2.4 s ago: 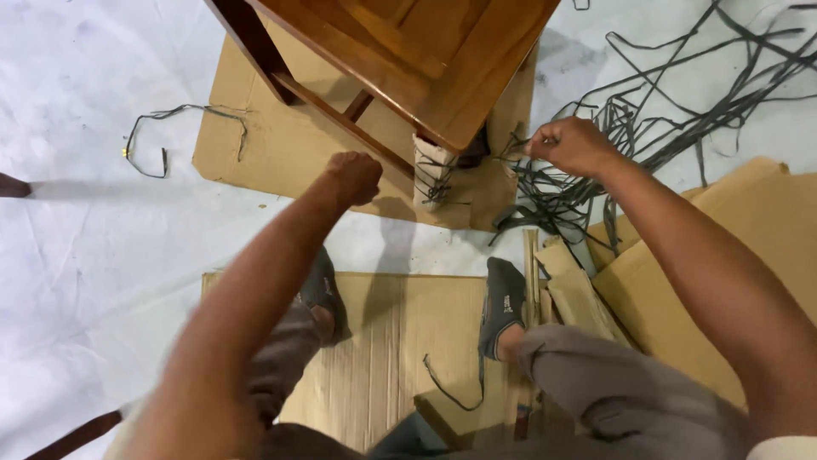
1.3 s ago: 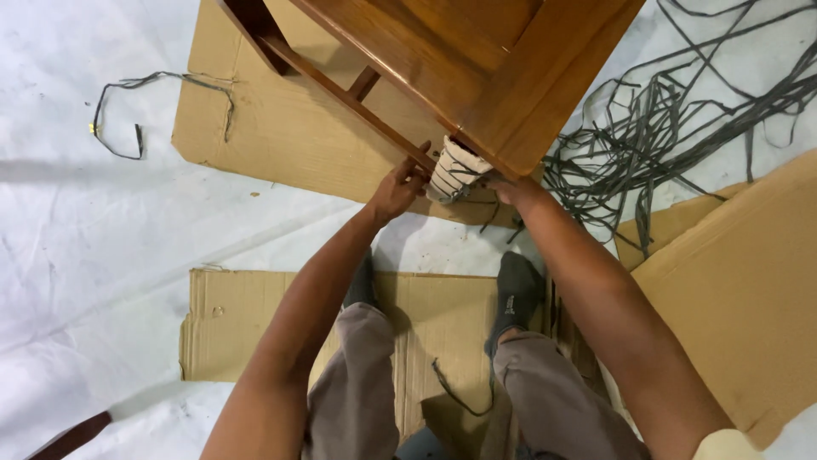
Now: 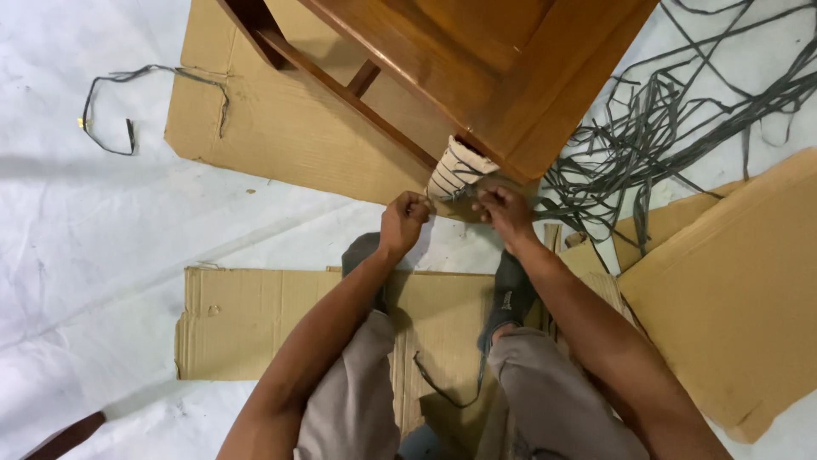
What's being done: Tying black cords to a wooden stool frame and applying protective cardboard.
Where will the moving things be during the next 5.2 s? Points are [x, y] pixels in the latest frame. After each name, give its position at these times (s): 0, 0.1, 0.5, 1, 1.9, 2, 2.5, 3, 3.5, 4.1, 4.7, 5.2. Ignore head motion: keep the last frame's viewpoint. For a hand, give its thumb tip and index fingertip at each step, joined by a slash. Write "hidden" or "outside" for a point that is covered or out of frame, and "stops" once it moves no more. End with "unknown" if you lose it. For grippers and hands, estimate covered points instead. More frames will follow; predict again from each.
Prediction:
long black cord: [456, 181] [456, 182] [446, 191] stops
left hand: [428, 206]/[427, 208] [430, 209]/[428, 211] [437, 226]/[433, 226] [447, 223]/[446, 224] [434, 232]/[435, 225] [434, 232]/[433, 222] [431, 220]/[427, 229] [434, 215]/[435, 215] [439, 226]/[437, 216] [432, 226]/[429, 227] [420, 214]/[414, 217] [417, 211]/[412, 216]
right hand: [479, 192]/[479, 191] [475, 201]/[475, 196] [454, 228]/[456, 225] [443, 242]/[443, 247] [431, 224]/[431, 217] [432, 223]/[427, 216] [446, 226]/[440, 223] [448, 221]/[443, 220] [446, 221]/[445, 217] [453, 227]/[449, 221] [465, 209]/[466, 205] [460, 207]/[465, 207]

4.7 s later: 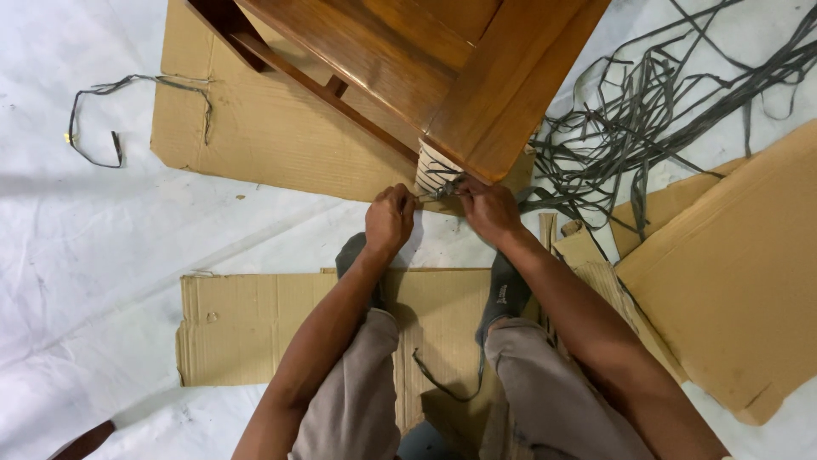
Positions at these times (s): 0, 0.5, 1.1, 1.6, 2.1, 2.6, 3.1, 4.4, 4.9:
left hand: [414, 201]/[409, 206] [411, 199]/[406, 204] [429, 218]/[433, 214] [430, 206]/[431, 210] [428, 199]/[426, 201] [432, 201]/[432, 199] [430, 202]/[431, 198] [425, 204]/[428, 199] [420, 198]/[422, 192]
right hand: [460, 194]/[461, 190] [455, 192]/[461, 192] [444, 208]/[441, 201] [446, 204]/[440, 199] [444, 205]/[439, 202] [440, 200]/[445, 197] [440, 201]/[444, 201] [439, 203]/[441, 200] [453, 211]/[454, 210]

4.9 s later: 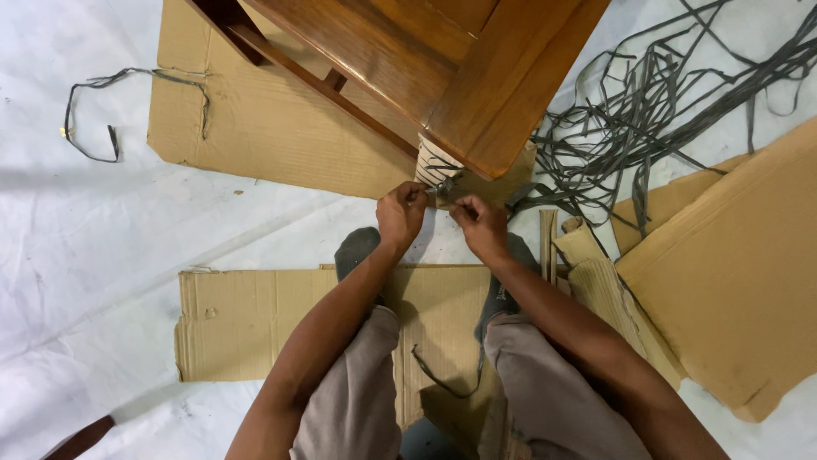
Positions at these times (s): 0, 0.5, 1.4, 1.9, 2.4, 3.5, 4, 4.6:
wooden stool: [430, 56] [430, 56] [430, 56] outside outside outside outside outside
long black cord: [438, 178] [438, 179] [521, 125] stops
left hand: [421, 196]/[424, 191] [441, 203]/[441, 203] [358, 139]/[362, 136] unknown
right hand: [454, 209]/[456, 208] [443, 219]/[446, 218] [476, 172]/[488, 149] [488, 141]/[513, 58] [440, 148]/[461, 102] [510, 133]/[500, 113] [539, 85]/[534, 50] [569, 73]/[586, 37]

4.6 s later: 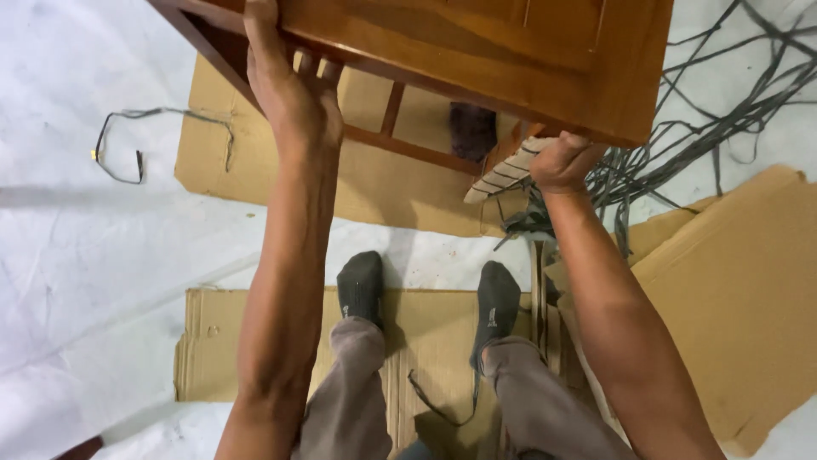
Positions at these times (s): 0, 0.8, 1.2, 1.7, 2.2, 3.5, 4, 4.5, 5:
wooden stool: [428, 45] [406, 55] [408, 57] [408, 63] [406, 71] stops
folded cardboard strip: [537, 304] [537, 304] [537, 304] [537, 304] [537, 304] [537, 304] [545, 295] [500, 255] [415, 207]
creased cardboard piece: [619, 287] [619, 287] [619, 287] [619, 287] [619, 287] [633, 321] [605, 314] stops
left hand: [256, 14]/outside [288, 62]/[294, 46] [291, 75]/[299, 67] [450, 177]/[438, 149] [466, 268]/[474, 244] [470, 285]/[479, 272] [472, 285]/[481, 272] [480, 260]/[479, 243] [389, 202]/[382, 206]
right hand: [577, 134]/[589, 106] [600, 121]/[606, 85] [601, 130]/[613, 97] [599, 147]/[602, 117] [560, 241]/[567, 235] [574, 275]/[594, 238] [531, 281]/[536, 281] [485, 228]/[484, 220] [469, 248]/[470, 233]

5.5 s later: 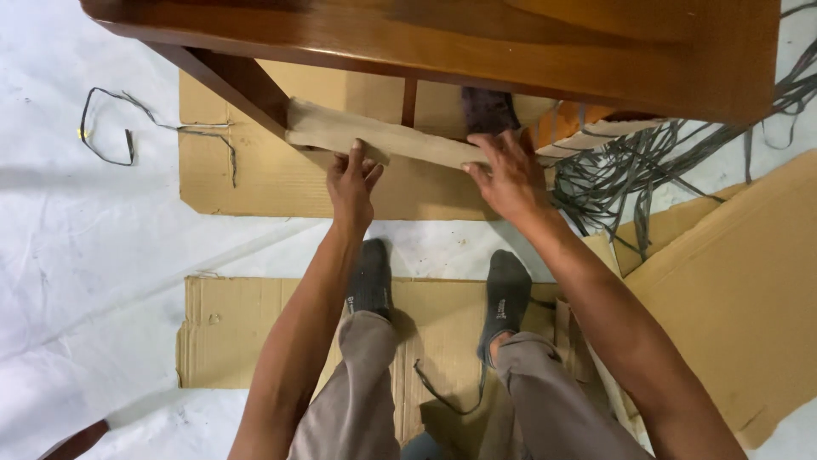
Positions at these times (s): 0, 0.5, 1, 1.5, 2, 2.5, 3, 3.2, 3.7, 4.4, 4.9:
folded cardboard strip: [402, 142] [407, 136] [409, 133] [412, 129] [412, 131] [411, 155] [423, 164] [418, 164] [438, 168] stops
left hand: [356, 143]/[356, 155] [365, 145]/[368, 156] [396, 155]/[387, 114] [377, 143]/[373, 117] [375, 139]/[371, 131] [375, 166]/[370, 159] [373, 173]/[374, 161] [381, 177]/[381, 143] [485, 229]/[494, 200] [484, 273]/[493, 260] [486, 251]/[485, 249]
right hand: [471, 170]/[471, 141] [484, 142]/[461, 122] [478, 137]/[470, 119] [465, 149]/[474, 137] [472, 145]/[477, 139] [466, 158]/[476, 158] [475, 182]/[475, 135] [489, 213]/[484, 186] [588, 209]/[592, 203] [581, 208]/[585, 196] [483, 280]/[476, 271]

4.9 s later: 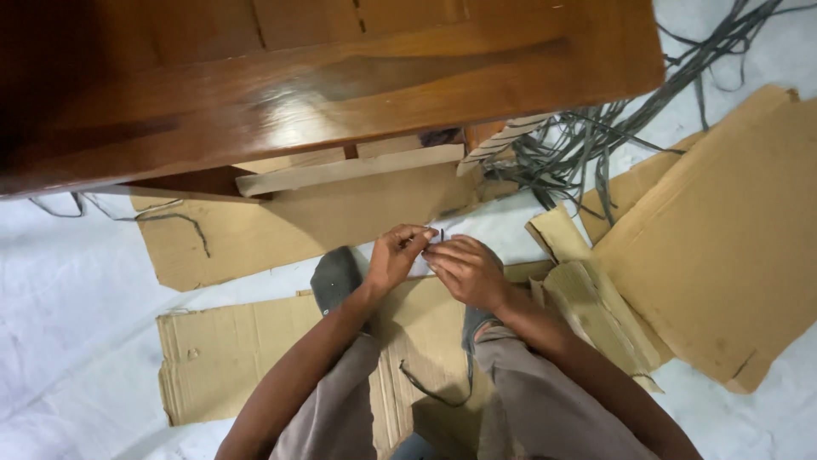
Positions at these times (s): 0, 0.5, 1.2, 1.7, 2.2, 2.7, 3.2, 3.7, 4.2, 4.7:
short black cord: [439, 238] [407, 240] [419, 221] [412, 198] [407, 211] [397, 231] [403, 218] [413, 212] [417, 216] [427, 210]
left hand: [431, 235]/[432, 232] [392, 209]/[398, 211] [417, 222]/[418, 227] [381, 190]/[396, 199] [357, 182]/[375, 190] [369, 182]/[386, 188] [374, 184]/[385, 181] [383, 183]/[392, 188] [385, 175]/[394, 192] [406, 174]/[408, 186]
right hand: [431, 264]/[422, 257] [435, 288]/[431, 289] [439, 217]/[434, 222] [446, 202]/[447, 208] [436, 226]/[439, 226] [412, 212]/[395, 202] [415, 222]/[398, 223] [426, 221]/[417, 227] [429, 224]/[418, 232] [439, 220]/[425, 226]

